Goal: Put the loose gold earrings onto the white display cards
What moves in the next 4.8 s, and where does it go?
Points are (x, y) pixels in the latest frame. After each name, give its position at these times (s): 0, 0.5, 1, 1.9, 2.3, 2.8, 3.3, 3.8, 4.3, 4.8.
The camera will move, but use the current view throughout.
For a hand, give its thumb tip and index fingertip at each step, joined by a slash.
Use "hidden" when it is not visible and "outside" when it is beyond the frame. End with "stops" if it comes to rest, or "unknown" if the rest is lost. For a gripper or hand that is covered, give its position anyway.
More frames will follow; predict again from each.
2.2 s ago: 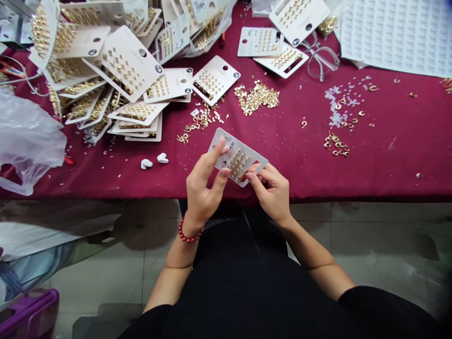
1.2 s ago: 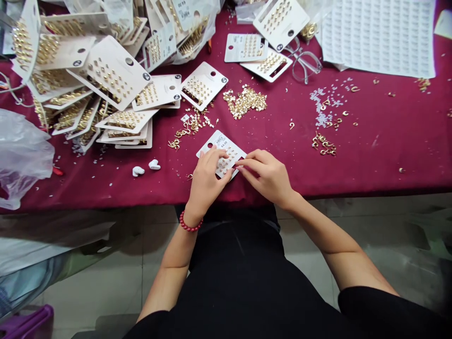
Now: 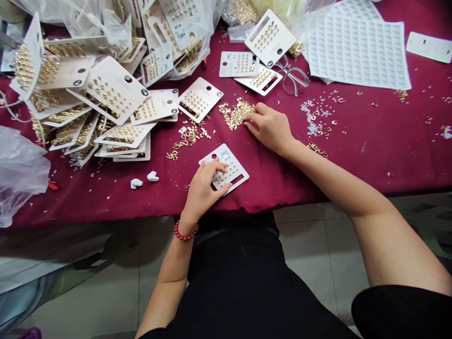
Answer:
right hand: (248, 121)/(246, 122) (247, 122)/(245, 121) (249, 136)/(247, 137) (250, 135)/(247, 135) (248, 136)/(246, 136) (247, 137)/(247, 135) (232, 177)/(229, 178) (230, 179)/(229, 181) (231, 179)/(226, 182) (231, 180)/(230, 183)

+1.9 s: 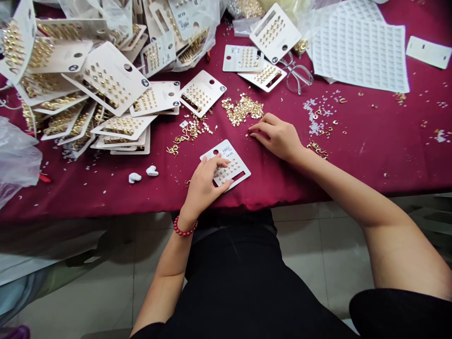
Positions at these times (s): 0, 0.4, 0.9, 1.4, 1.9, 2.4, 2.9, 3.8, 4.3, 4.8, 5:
right hand: (253, 132)/(249, 132) (251, 132)/(249, 133) (250, 133)/(249, 132) (234, 173)/(231, 175) (232, 175)/(230, 177) (233, 176)/(228, 179) (233, 176)/(231, 180) (252, 168)/(253, 174) (295, 238)/(296, 257) (271, 240)/(272, 241) (286, 216)/(308, 232)

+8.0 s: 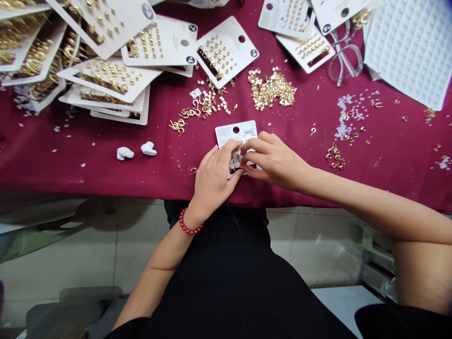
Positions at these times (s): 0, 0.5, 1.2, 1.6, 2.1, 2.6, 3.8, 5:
right hand: (242, 164)/(244, 163) (244, 166)/(245, 164) (241, 164)/(242, 164) (242, 165)/(240, 164) (239, 166)/(241, 165) (245, 163)/(245, 162) (354, 97)/(352, 93) (277, 152)/(284, 150)

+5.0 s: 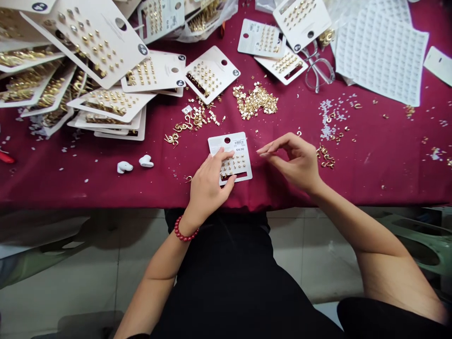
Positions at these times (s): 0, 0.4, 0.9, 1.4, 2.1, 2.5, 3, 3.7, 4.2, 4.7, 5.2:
right hand: (263, 156)/(270, 153) (238, 169)/(252, 173) (234, 171)/(253, 175) (235, 172)/(254, 178) (235, 174)/(254, 178) (233, 175)/(247, 172) (229, 169)/(228, 175) (235, 170)/(232, 165) (232, 167)/(231, 167) (232, 166)/(227, 165) (232, 166)/(224, 164)

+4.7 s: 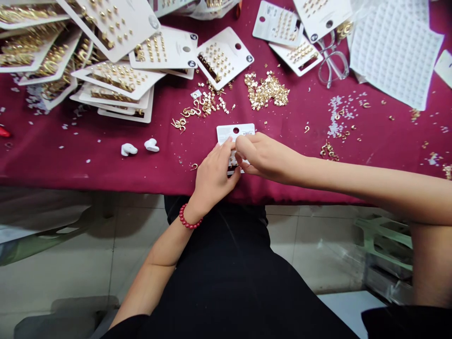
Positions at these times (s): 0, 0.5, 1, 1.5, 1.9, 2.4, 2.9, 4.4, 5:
white earring display card: (237, 149) (236, 150) (236, 150) (236, 149) (237, 150) (236, 150) (236, 152) (207, 141) (227, 143)
left hand: (236, 166)/(238, 144) (235, 166)/(237, 143) (236, 165)/(238, 142) (236, 165)/(238, 140) (235, 166)/(238, 140) (237, 165)/(239, 145) (245, 177)/(239, 151) (153, 151)/(202, 115) (212, 168)/(210, 130)
right hand: (240, 156)/(234, 155) (239, 156)/(231, 153) (240, 155)/(233, 151) (242, 155)/(233, 151) (241, 156)/(232, 153) (244, 155)/(243, 151) (304, 139)/(317, 160) (249, 169)/(243, 162) (233, 169)/(231, 163)

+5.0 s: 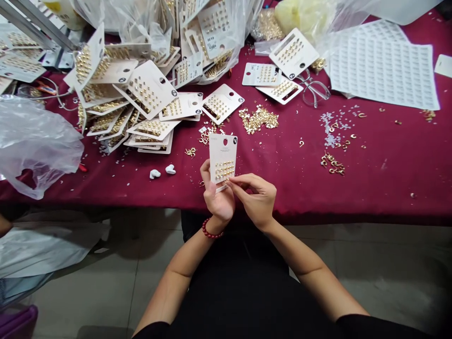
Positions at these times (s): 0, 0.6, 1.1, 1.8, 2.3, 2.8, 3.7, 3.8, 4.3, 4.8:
white earring display card: (222, 162) (227, 162) (227, 164) (247, 167) (250, 163) (246, 162) (241, 163) stops
left hand: (210, 182)/(210, 154) (218, 183)/(215, 159) (222, 186)/(216, 162) (242, 184)/(243, 156) (252, 183)/(251, 156) (251, 177)/(252, 160) (249, 176)/(247, 162) (249, 177)/(248, 163) stops
right hand: (229, 182)/(227, 178) (236, 183)/(229, 183) (233, 188)/(232, 188) (245, 183)/(251, 176) (253, 181)/(258, 173) (266, 162)/(257, 169) (250, 173)/(250, 174) stops

